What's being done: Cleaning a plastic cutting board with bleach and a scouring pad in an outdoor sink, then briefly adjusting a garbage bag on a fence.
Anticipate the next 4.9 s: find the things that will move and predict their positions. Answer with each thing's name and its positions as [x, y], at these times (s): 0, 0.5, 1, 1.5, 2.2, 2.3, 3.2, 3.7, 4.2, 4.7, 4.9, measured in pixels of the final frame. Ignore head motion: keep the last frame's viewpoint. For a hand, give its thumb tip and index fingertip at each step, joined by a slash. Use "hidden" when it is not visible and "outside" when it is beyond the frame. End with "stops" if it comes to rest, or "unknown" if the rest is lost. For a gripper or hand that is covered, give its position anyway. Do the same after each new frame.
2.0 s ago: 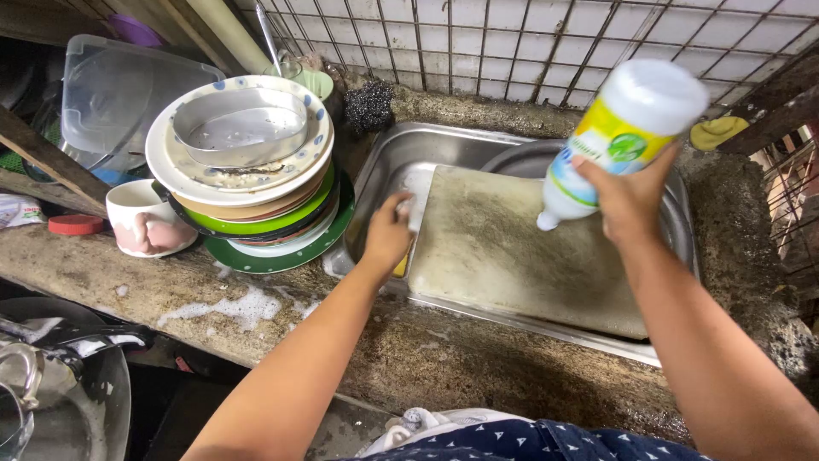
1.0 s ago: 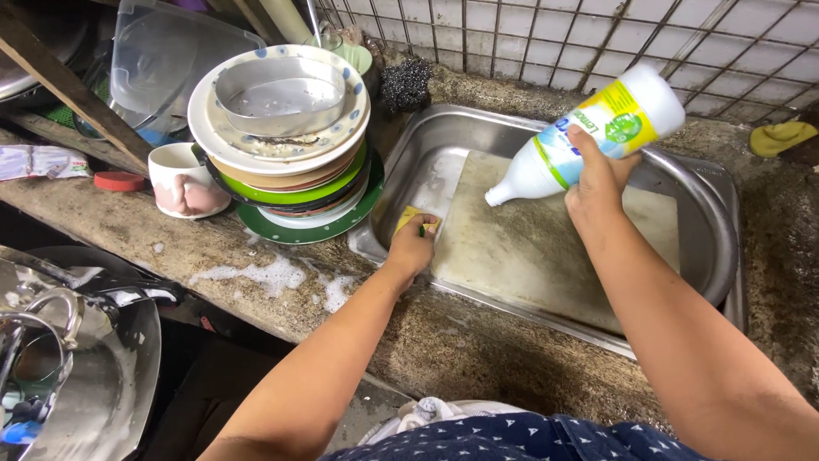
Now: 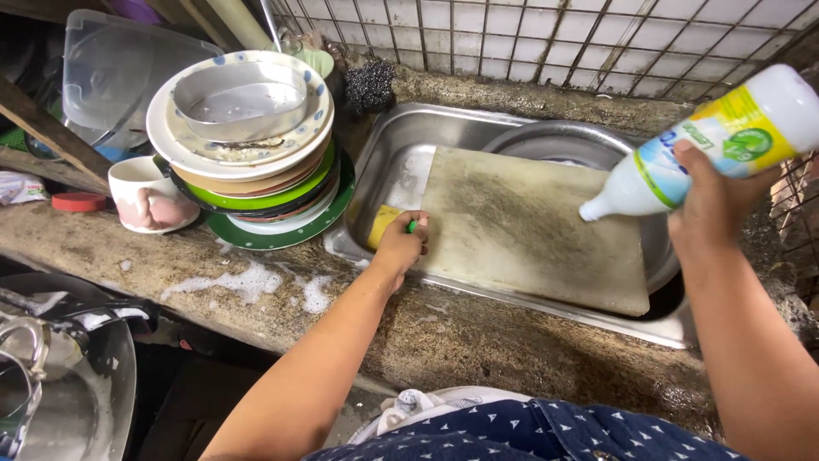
white bleach bottle: [710, 147] [749, 192] [594, 172] [566, 145] [572, 158] [568, 149] [638, 131] [730, 160] [726, 201] [689, 201] [610, 165]
green bottle cap: [412, 227] [409, 227] [384, 228] [385, 228] [394, 222] [392, 224] [411, 229] [436, 230] [432, 227] [412, 230] [403, 232]
left hand: [429, 223]/[430, 219] [430, 224]/[418, 219] [401, 224]/[388, 222] [402, 226]/[389, 223] [412, 221]/[397, 217] [411, 222]/[399, 220] [431, 229]/[418, 225] [454, 235]/[441, 231] [450, 231]/[439, 227] [431, 234]/[419, 224] [423, 235]/[409, 226]
right hand: [678, 155]/[763, 133] [718, 200]/[813, 169] [568, 182]/[612, 150] [539, 155]/[593, 127] [557, 159]/[596, 137] [551, 150]/[596, 128] [616, 131]/[684, 139] [722, 154]/[807, 173] [704, 203]/[801, 209] [660, 208]/[758, 197] [585, 177]/[665, 152]

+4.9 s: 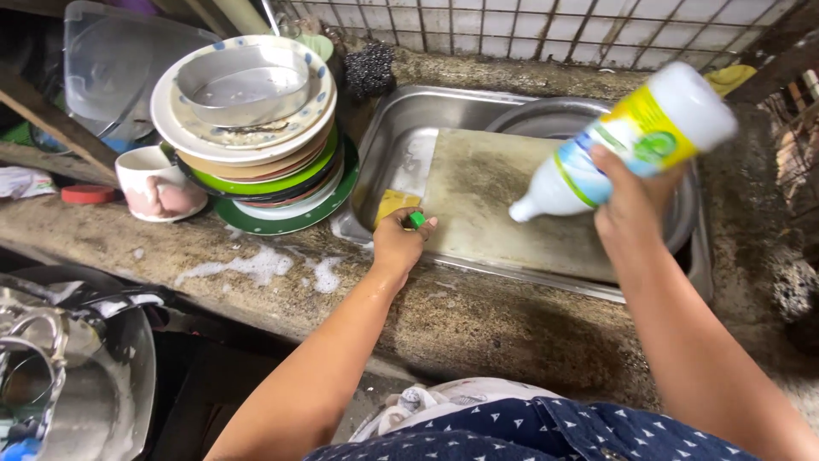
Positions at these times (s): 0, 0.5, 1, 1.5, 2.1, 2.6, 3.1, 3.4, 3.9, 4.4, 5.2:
white bleach bottle: [627, 145] [647, 97] [650, 134] [610, 131] [472, 63] [421, 85] [427, 108] stops
green bottle cap: [416, 219] [419, 213] [483, 156] [529, 96] outside outside [419, 27] [419, 18] [418, 23] stops
left hand: [436, 221]/[422, 213] [438, 216]/[420, 209] [487, 176]/[471, 165] [530, 108]/[514, 125] [424, 20]/[410, 22] [413, 37]/[394, 29] [429, 53]/[411, 58] [432, 80]/[411, 62] stops
right hand: [602, 158]/[684, 131] [615, 106]/[701, 85] [657, 122]/[666, 116] [644, 114]/[618, 123] [501, 41]/[464, 57] [437, 87]/[403, 95] [438, 81]/[435, 82] [414, 51]/[419, 31] [429, 58]/[410, 50] [419, 64]/[414, 55] [415, 58]/[407, 41]

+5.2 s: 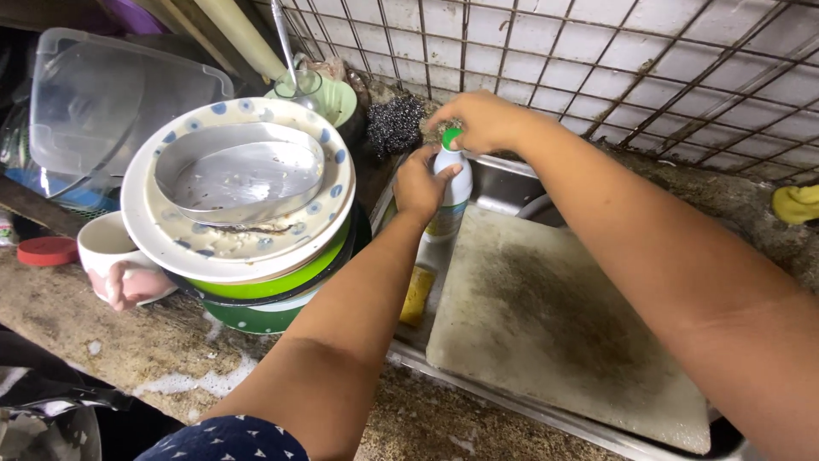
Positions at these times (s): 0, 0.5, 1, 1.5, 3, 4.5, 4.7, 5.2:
steel wool scouring pad: [395, 125] [395, 125] [395, 125] [390, 120] [554, 286] [674, 363] [574, 346] [599, 368]
left hand: [461, 171]/[440, 149] [462, 171]/[441, 149] [462, 171]/[441, 147] [392, 148]/[390, 140] [507, 372]/[538, 359] [433, 304]/[432, 309] [430, 302]/[429, 301] [435, 305]/[434, 301]
right hand: [444, 149]/[436, 124] [450, 152]/[445, 128] [462, 154]/[446, 131] [456, 152]/[443, 127] [574, 267]/[546, 246] [658, 363]/[657, 335] [558, 350]/[561, 326] [588, 363]/[582, 341]

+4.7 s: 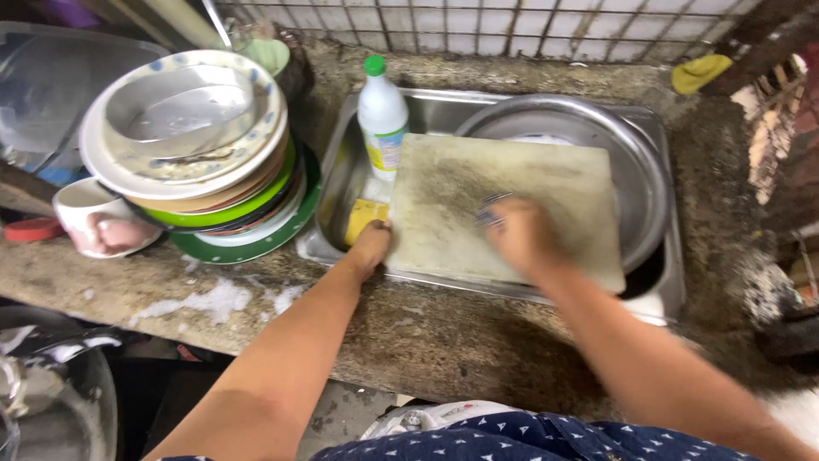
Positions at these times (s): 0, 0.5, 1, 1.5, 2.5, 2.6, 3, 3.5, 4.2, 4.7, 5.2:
steel wool scouring pad: [491, 211] [506, 216] [532, 222] [572, 240] [498, 197] [544, 185] [529, 246] [523, 247] [579, 208] [583, 201] [578, 197]
left hand: [389, 223]/[391, 226] [392, 223]/[394, 224] [398, 222]/[398, 221] [389, 222]/[391, 225] [392, 218]/[393, 221] [389, 220]/[391, 221] [393, 217]/[395, 219] [390, 218]/[391, 206] stops
right hand: [490, 227]/[491, 209] [510, 227]/[504, 211] [531, 236]/[534, 218] [572, 255]/[570, 237] [501, 207]/[492, 189] [546, 188]/[538, 171] [529, 265]/[519, 244] [525, 259]/[514, 241] [584, 216]/[567, 205] [580, 207]/[574, 195] [579, 204]/[570, 190]

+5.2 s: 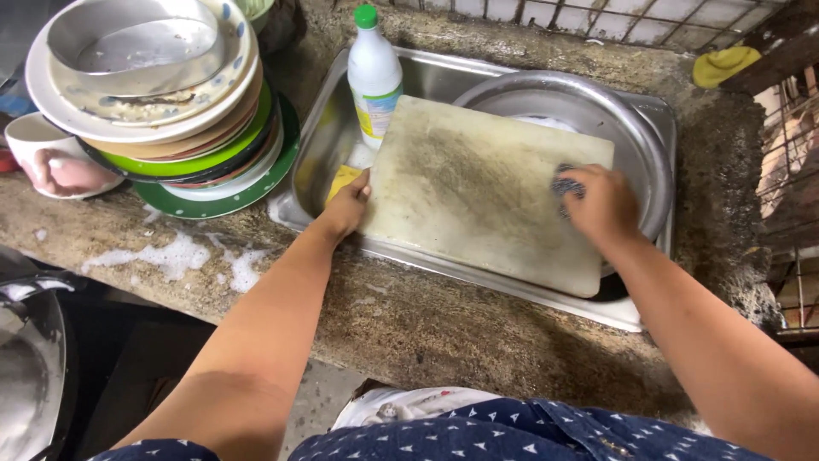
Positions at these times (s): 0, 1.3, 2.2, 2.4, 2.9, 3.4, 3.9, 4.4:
steel wool scouring pad: [567, 184] [474, 240] [521, 220] [448, 227] [413, 216] [414, 207] [429, 195] [488, 184]
right hand: [569, 192]/[562, 177] [477, 244]/[475, 234] [521, 213]/[513, 211] [447, 239]/[445, 228] [426, 218]/[416, 213] [437, 208]/[427, 203] [436, 196]/[427, 194] [490, 185]/[487, 175]

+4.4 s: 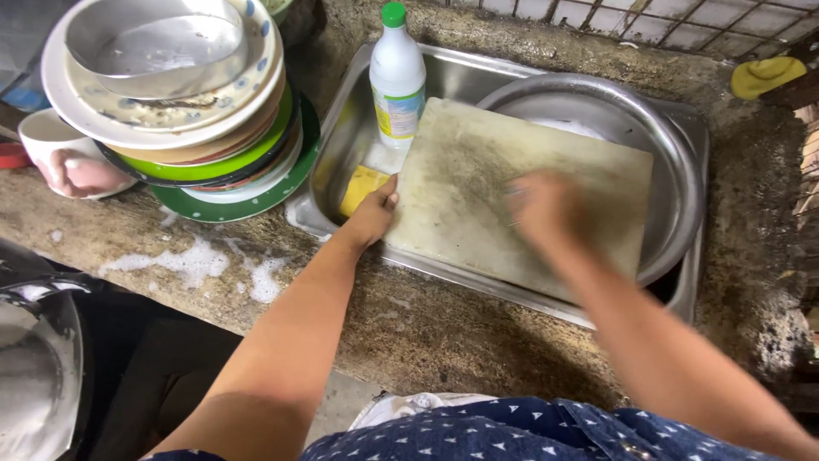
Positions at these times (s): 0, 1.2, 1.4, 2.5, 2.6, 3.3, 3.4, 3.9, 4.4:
steel wool scouring pad: [514, 197] [439, 205] [475, 162] [484, 237] [502, 243] [557, 219] [578, 224] [468, 205] [445, 244]
left hand: [397, 194]/[397, 175] [398, 198]/[401, 177] [397, 198]/[399, 178] [397, 193]/[401, 173] [401, 193]/[405, 174] [395, 195]/[399, 175] [398, 194]/[401, 174] [404, 192]/[407, 173] [407, 199]/[414, 179]
right hand: [517, 198]/[514, 187] [451, 210]/[443, 201] [479, 172]/[473, 160] [485, 245]/[473, 230] [507, 252]/[493, 237] [543, 225]/[536, 210] [573, 232]/[567, 218] [471, 214]/[460, 196] [448, 252]/[438, 241]

